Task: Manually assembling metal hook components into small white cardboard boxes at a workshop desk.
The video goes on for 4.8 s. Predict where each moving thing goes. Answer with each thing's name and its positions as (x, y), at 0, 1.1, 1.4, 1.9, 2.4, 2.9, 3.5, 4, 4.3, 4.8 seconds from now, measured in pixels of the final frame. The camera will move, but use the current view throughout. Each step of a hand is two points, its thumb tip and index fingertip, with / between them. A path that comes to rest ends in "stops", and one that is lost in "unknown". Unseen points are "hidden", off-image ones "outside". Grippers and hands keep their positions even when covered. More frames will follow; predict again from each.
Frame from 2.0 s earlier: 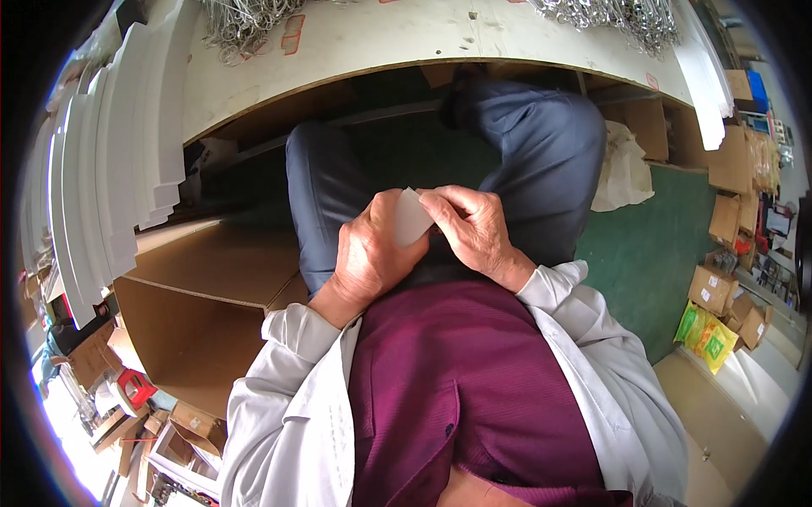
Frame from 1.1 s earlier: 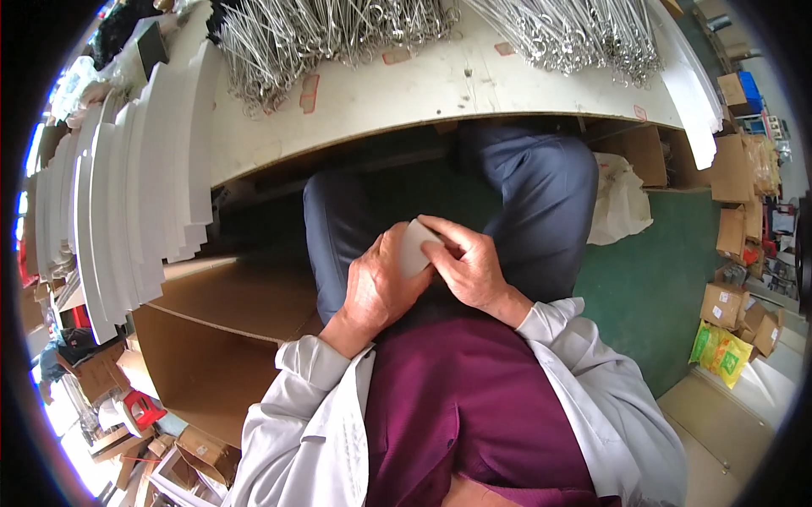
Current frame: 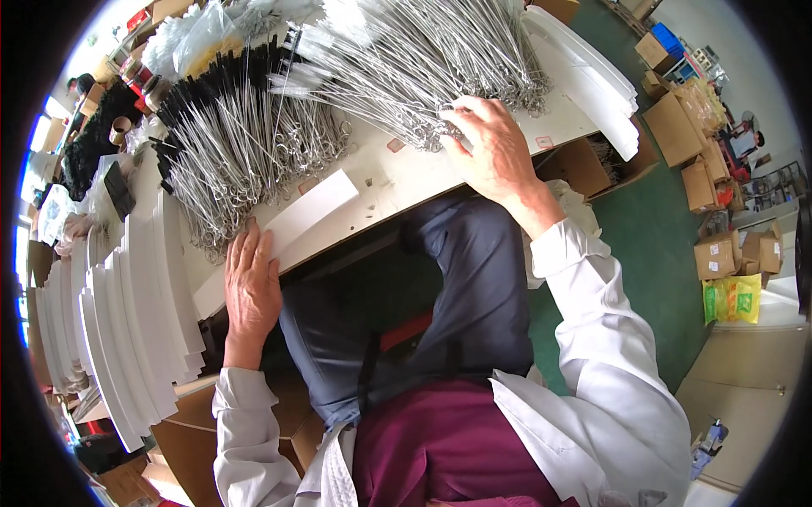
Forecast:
ring of white-bristled wire brushes: hidden (347, 114) (346, 113) (316, 120) (245, 158) (237, 156) (307, 181) (381, 175) (401, 158) (374, 154)
left hand: (269, 262)/(263, 231) (397, 139)/(413, 152) (394, 143)/(408, 154) (330, 150)/(344, 170) (208, 238)/(223, 291) (200, 217)/(218, 257) (285, 273)/(305, 304) (338, 278)/(370, 286) (378, 290)/(395, 300) (291, 178)/(277, 179)
right hand: (449, 135)/(453, 116) (418, 158)/(419, 155) (396, 117)/(407, 113) (394, 88)/(408, 96) (396, 88)/(407, 95) (340, 134)/(341, 122) (315, 168)/(297, 172) (378, 163)/(361, 179) (403, 149)/(379, 161) (379, 173)/(363, 188)

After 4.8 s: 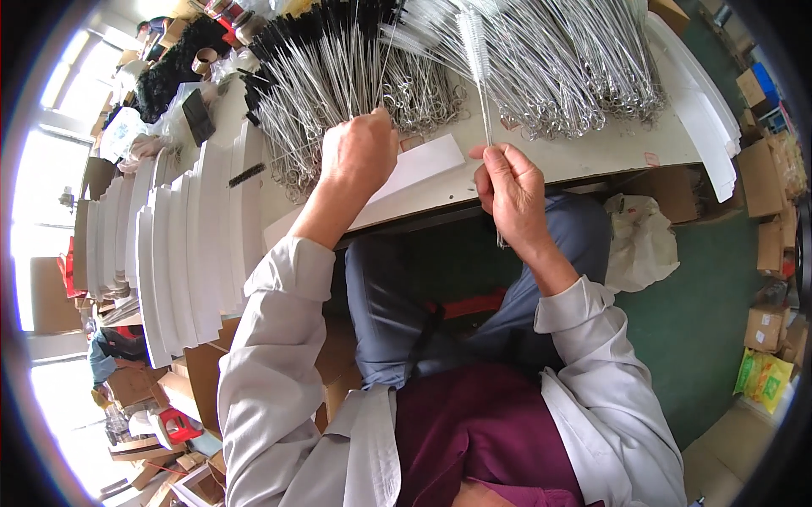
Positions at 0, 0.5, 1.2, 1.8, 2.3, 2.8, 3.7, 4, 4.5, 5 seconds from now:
long white cardboard box: (378, 184) (378, 184) (378, 184) (378, 184) (378, 184) (378, 184) (378, 184) (378, 184) (357, 194) (252, 185)
ring of white-bristled wire brushes: (487, 127) (450, 109) (398, 78) (393, 73) (402, 55) (316, 137) (406, 224) (427, 232) (472, 222) (489, 246)
ring of black-bristled wire brushes: (362, 95) (340, 89) (318, 68) (254, 38) (202, 183) (322, 194) (383, 221) (412, 226) (458, 215) (475, 234)
left hand: (392, 132)/(376, 131) (362, 129)/(354, 129) (331, 107)/(329, 108) (163, 44)/(182, 36) (82, 103)/(120, 83) (164, 111)/(192, 112) (292, 169)/(296, 174) (327, 220)/(329, 214) (352, 237)/(323, 199) (291, 220)/(305, 211)
right hand: (490, 148)/(469, 159) (453, 120)/(437, 138) (391, 74)/(378, 90) (387, 75)/(378, 89) (403, 64)/(402, 78) (342, 141)/(332, 178) (437, 253)/(423, 253) (449, 258)/(442, 242) (504, 251)/(492, 245) (525, 284)/(505, 283)

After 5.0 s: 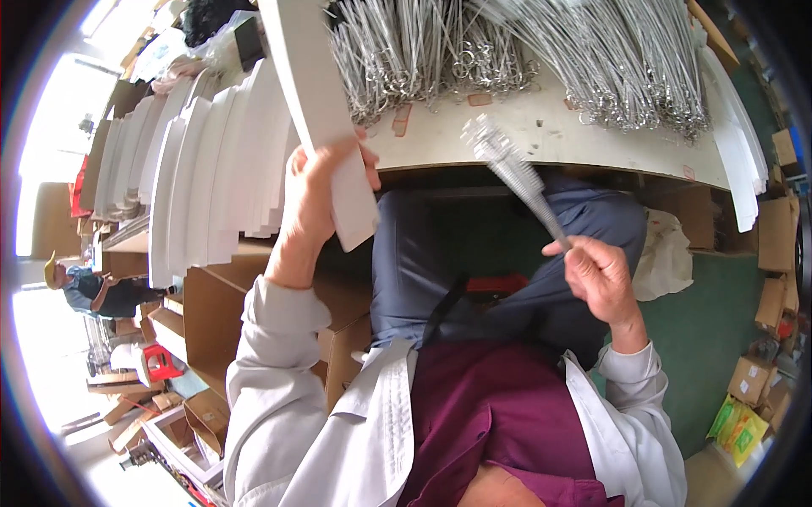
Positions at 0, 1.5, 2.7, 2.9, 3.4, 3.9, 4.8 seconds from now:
long white cardboard box: (315, 101) (297, 159) (275, 180) (280, 185) (267, 189) (317, 180) (296, 208)
ring of white-bristled wire brushes: (540, 209) (471, 249) (451, 255) (452, 258) (450, 261) (470, 243) hidden
ring of black-bristled wire brushes: (529, 195) (460, 251) (442, 257) (443, 258) (440, 258) (467, 242) hidden
left hand: (351, 141)/(363, 139) (319, 154)/(350, 145) (291, 175)/(328, 155) (291, 178)/(327, 159) (282, 183)/(315, 162) (346, 182)/(376, 175) (340, 205)/(379, 190)
right hand: (570, 251)/(548, 249) (507, 280)/(500, 290) (494, 287)/(483, 307) (496, 291)/(485, 311) (493, 292)/(482, 314) (494, 261)/(496, 278) (452, 169)/(443, 186)

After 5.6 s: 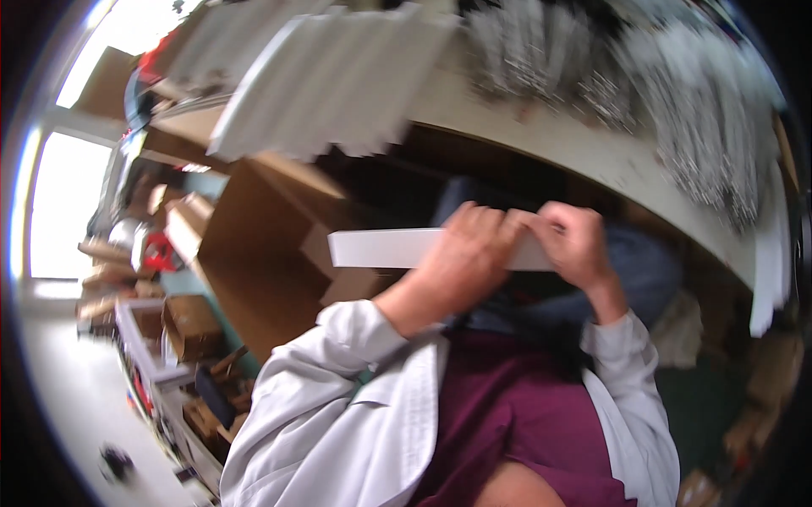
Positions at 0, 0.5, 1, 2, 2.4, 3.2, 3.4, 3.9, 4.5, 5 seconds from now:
long white cardboard box: (425, 248) (492, 263) (498, 274) (509, 278) (510, 282) (510, 288) (513, 283) stops
left hand: (505, 263)/(520, 217) (503, 282)/(504, 240) (500, 293)/(506, 252) (507, 298)/(512, 255) (507, 300)/(513, 261) (504, 306)/(512, 265) (509, 305)/(515, 260) (515, 302)/(519, 252) (533, 295)/(532, 255) (528, 298)/(529, 259)
right hand: (528, 214)/(541, 224) (545, 243)/(547, 232) (546, 254)/(548, 253) (549, 261)/(547, 256) (557, 260)/(554, 256) (549, 263)/(552, 265) (547, 258)/(549, 256) (551, 277)/(545, 266) (544, 282)/(547, 259) (538, 276)/(539, 273)

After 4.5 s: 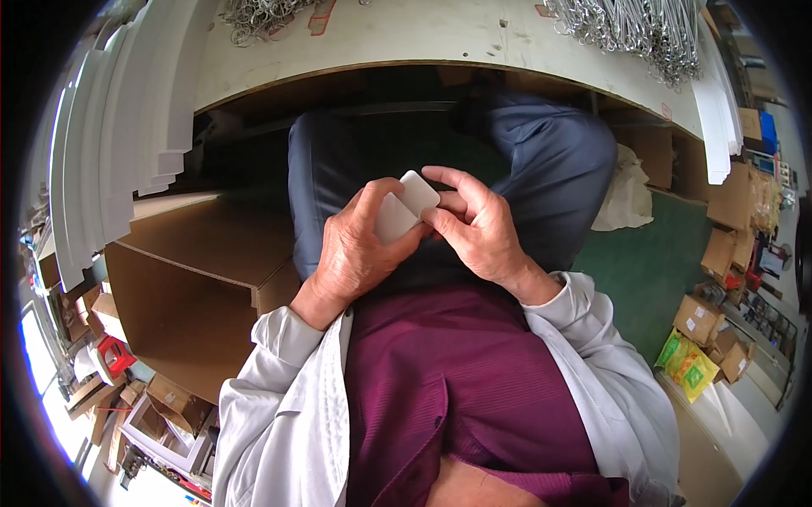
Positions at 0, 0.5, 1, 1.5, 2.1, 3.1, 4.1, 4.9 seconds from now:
long white cardboard box: (393, 221) (396, 222) (398, 225) (395, 231) (396, 231) (375, 210) hidden hidden
left hand: (423, 227)/(398, 183) (420, 231)/(397, 188) (419, 234)/(395, 191) (414, 232)/(390, 192) (411, 242)/(393, 200) (394, 214)/(373, 179) unknown
right hand: (427, 209)/(420, 178) (417, 203)/(417, 199) (426, 214)/(418, 211) (403, 218)/(408, 217) (406, 206)/(410, 211) (394, 211)/(387, 180) (402, 167)/(399, 167) (606, 99)/(609, 94)

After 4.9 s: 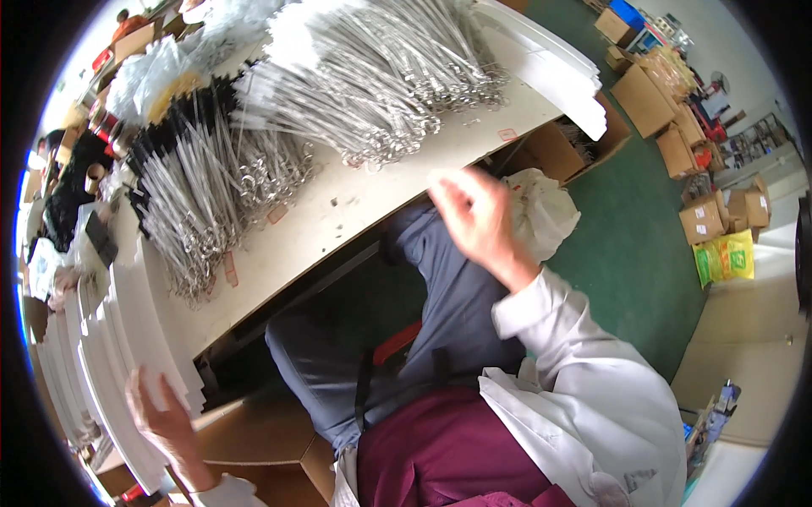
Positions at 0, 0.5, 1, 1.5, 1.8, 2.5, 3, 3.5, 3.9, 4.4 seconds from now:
flat white cardboard box blank: (548, 74) (532, 70) (538, 75) (574, 108) (612, 160) (253, 381) (249, 365) (251, 377) stops
left hand: (151, 379)/(134, 366) (241, 315)/(230, 299) (237, 308)/(230, 297) (240, 303)/(233, 293) (252, 298)/(241, 286) (353, 328)/(329, 281) (318, 325)/(290, 286) (322, 326)/(296, 291) (320, 328)/(292, 292) (325, 326)/(300, 290)
right hand: (433, 191)/(435, 183) (567, 116)/(578, 91) (578, 117)/(586, 99) (592, 159)/(605, 148) (603, 200)/(597, 200) (394, 309)/(361, 286) (364, 282)/(343, 256) (349, 297)/(346, 261) (346, 291)/(346, 267) (346, 291)/(344, 282)

